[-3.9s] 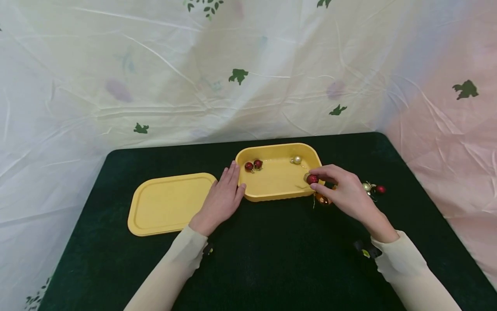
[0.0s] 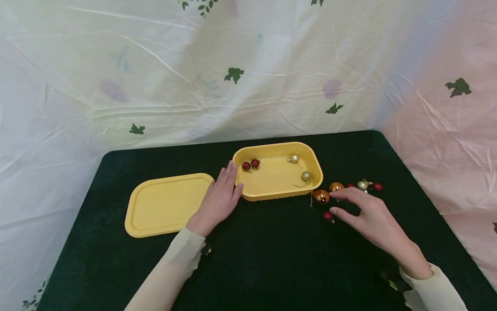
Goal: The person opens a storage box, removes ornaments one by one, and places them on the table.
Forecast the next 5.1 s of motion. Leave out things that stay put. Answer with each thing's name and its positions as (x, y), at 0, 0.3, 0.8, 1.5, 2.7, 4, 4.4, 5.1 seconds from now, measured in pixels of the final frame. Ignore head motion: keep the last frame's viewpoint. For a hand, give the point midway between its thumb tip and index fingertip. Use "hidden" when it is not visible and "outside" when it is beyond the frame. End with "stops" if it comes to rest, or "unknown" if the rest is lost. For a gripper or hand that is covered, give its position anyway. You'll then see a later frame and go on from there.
shiny red ball ornament: (246, 166) (246, 166) (246, 166) (246, 166) (244, 172) (264, 167) (277, 170) (306, 177)
right hand: (331, 202) (309, 189) (268, 171) (250, 163) (242, 173) (263, 167) (277, 170) (307, 177)

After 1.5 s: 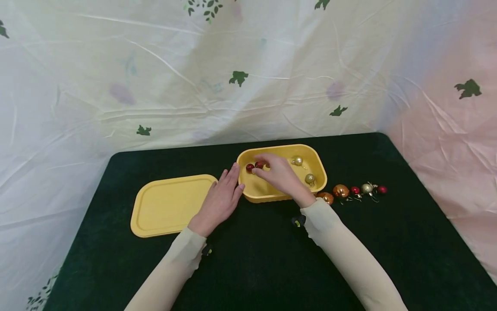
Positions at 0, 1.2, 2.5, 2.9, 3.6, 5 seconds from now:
shiny red ball ornament: (250, 168) (248, 173) (267, 169) (280, 172) (309, 178) (344, 204)
right hand: (253, 164) (246, 174) (267, 168) (280, 172) (310, 179) (346, 203)

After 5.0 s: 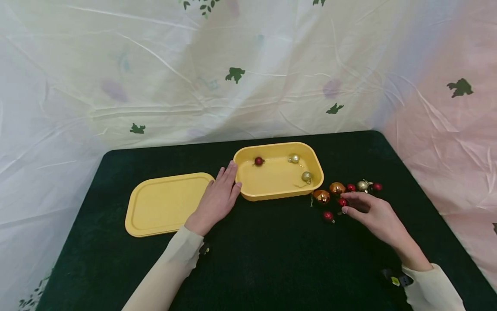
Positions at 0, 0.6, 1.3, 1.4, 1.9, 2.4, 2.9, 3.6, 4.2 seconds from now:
right hand: (343, 201) (341, 207) (340, 209) (341, 208) (333, 187) (286, 167) (267, 162) (258, 162) (258, 164)

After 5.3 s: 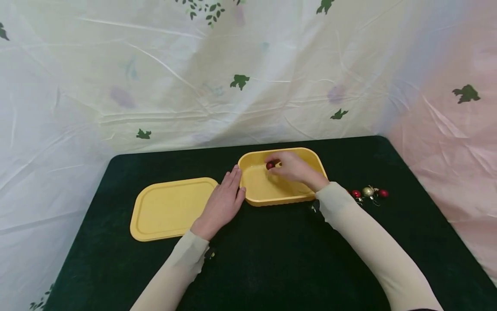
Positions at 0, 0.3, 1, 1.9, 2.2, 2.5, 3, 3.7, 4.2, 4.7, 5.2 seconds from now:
dark red ball ornament: (270, 165) (275, 164) (293, 168) (323, 181) (335, 186) (345, 190) (360, 201) (365, 208) (364, 212) stops
right hand: (267, 167) (272, 165) (290, 169) (320, 180) (333, 186) (342, 190) (358, 198) (362, 206) (359, 210) (360, 210) (366, 201)

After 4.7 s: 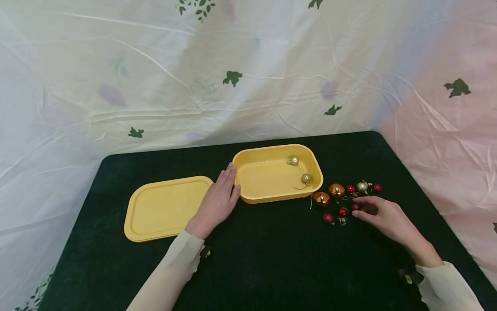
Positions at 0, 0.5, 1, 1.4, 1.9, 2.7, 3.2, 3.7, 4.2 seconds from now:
right hand: (354, 205) (359, 196) (330, 177) (310, 165) (297, 157) (288, 161) (287, 163) stops

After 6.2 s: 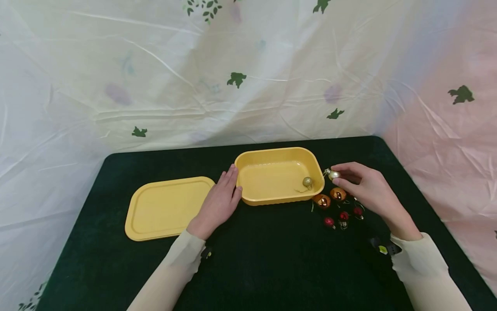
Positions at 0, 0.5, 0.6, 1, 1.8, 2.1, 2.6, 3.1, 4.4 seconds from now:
small pale gold ball ornament: (334, 175) (352, 181) (357, 183) (368, 189) (378, 204) (376, 207) (373, 211) stops
right hand: (333, 175) (352, 180) (356, 181) (367, 187) (377, 202) (375, 205) (371, 209) (370, 210) (350, 184)

